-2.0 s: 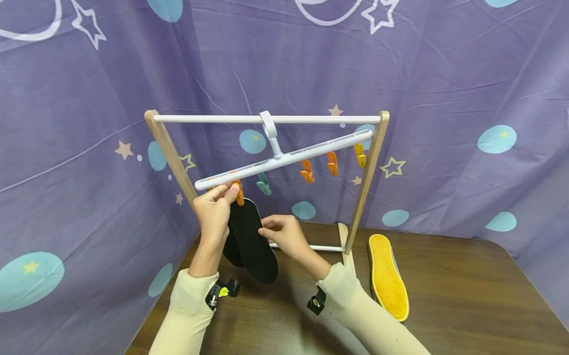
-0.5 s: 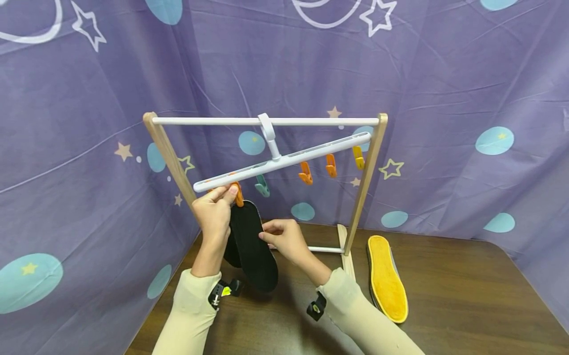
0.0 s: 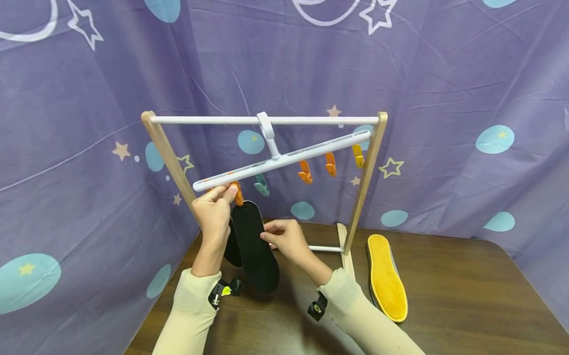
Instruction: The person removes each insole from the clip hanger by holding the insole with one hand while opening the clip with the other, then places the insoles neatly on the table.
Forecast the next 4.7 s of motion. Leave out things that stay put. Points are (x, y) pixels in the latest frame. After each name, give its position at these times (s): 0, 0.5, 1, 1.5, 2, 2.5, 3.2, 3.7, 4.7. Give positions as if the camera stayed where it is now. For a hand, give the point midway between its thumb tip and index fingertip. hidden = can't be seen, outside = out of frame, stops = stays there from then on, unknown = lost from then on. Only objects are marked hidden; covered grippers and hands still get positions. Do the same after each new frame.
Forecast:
black insole: (255, 248) (260, 252) (269, 257) (274, 259) (280, 257) (289, 256) (302, 256) (314, 256) (333, 257)
right hand: (254, 234) (259, 236) (266, 241) (273, 244) (278, 243) (287, 242) (302, 241) (314, 241) (333, 243)

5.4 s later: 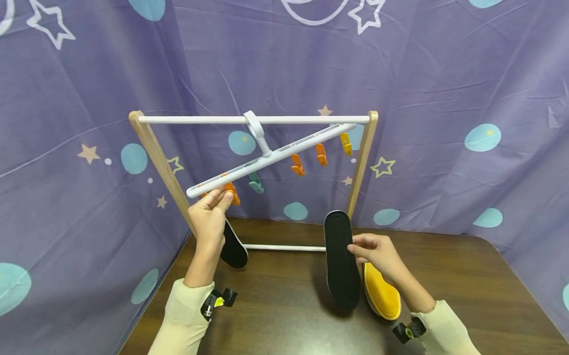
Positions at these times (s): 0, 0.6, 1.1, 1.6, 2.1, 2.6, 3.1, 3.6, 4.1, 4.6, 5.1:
black insole: (341, 260) (363, 264) (377, 263) (379, 265) (380, 267) (380, 268) (378, 269) stops
right hand: (342, 245) (363, 248) (377, 247) (377, 247) (377, 248) (376, 251) (376, 252) (376, 254) stops

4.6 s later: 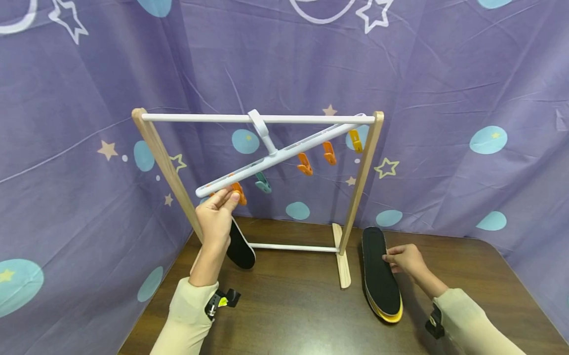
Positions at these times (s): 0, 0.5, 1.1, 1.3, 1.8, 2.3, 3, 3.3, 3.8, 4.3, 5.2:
left hand: (229, 190) (229, 190) (230, 190) (230, 191) (230, 191) (229, 190) (223, 191) (223, 196) (219, 204) (191, 203) (184, 191)
right hand: (378, 257) (379, 259) (379, 260) (379, 260) (379, 260) (380, 261) (380, 261) (380, 261) (379, 258) (374, 248) (329, 249)

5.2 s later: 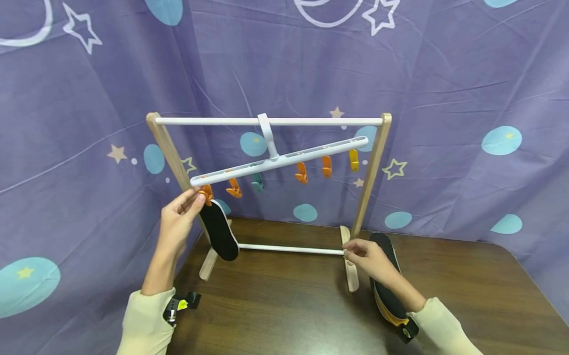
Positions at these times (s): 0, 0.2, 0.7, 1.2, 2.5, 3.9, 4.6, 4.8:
black insole: (218, 231) (218, 231) (218, 231) (218, 231) (242, 261) (246, 265) stops
left hand: (195, 192) (198, 192) (203, 200) (212, 212) (216, 217) (217, 211) stops
right hand: (337, 251) (329, 251) (307, 245) (274, 239) (244, 250) (247, 252) stops

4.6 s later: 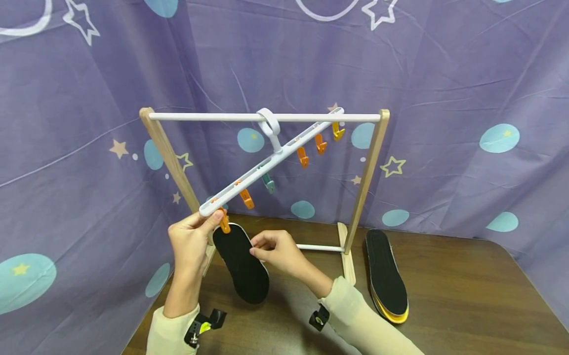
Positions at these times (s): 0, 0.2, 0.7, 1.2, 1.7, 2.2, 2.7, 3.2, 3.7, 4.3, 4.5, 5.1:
black insole: (241, 262) (242, 263) (245, 267) (251, 269) (260, 270) (269, 270) (277, 270) (293, 265) (313, 261) (339, 256) (349, 253) (378, 254)
right hand: (243, 250) (243, 250) (247, 252) (254, 254) (263, 254) (272, 254) (279, 254) (296, 251) (315, 248) (341, 243) (353, 240) (382, 240)

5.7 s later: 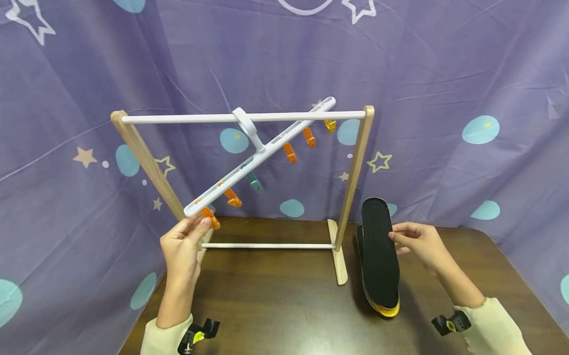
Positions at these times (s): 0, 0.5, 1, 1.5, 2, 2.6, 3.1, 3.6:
black insole: (380, 252) (378, 257) (377, 260) (376, 262) stops
right hand: (383, 233) (378, 238) (375, 242) (374, 245) stops

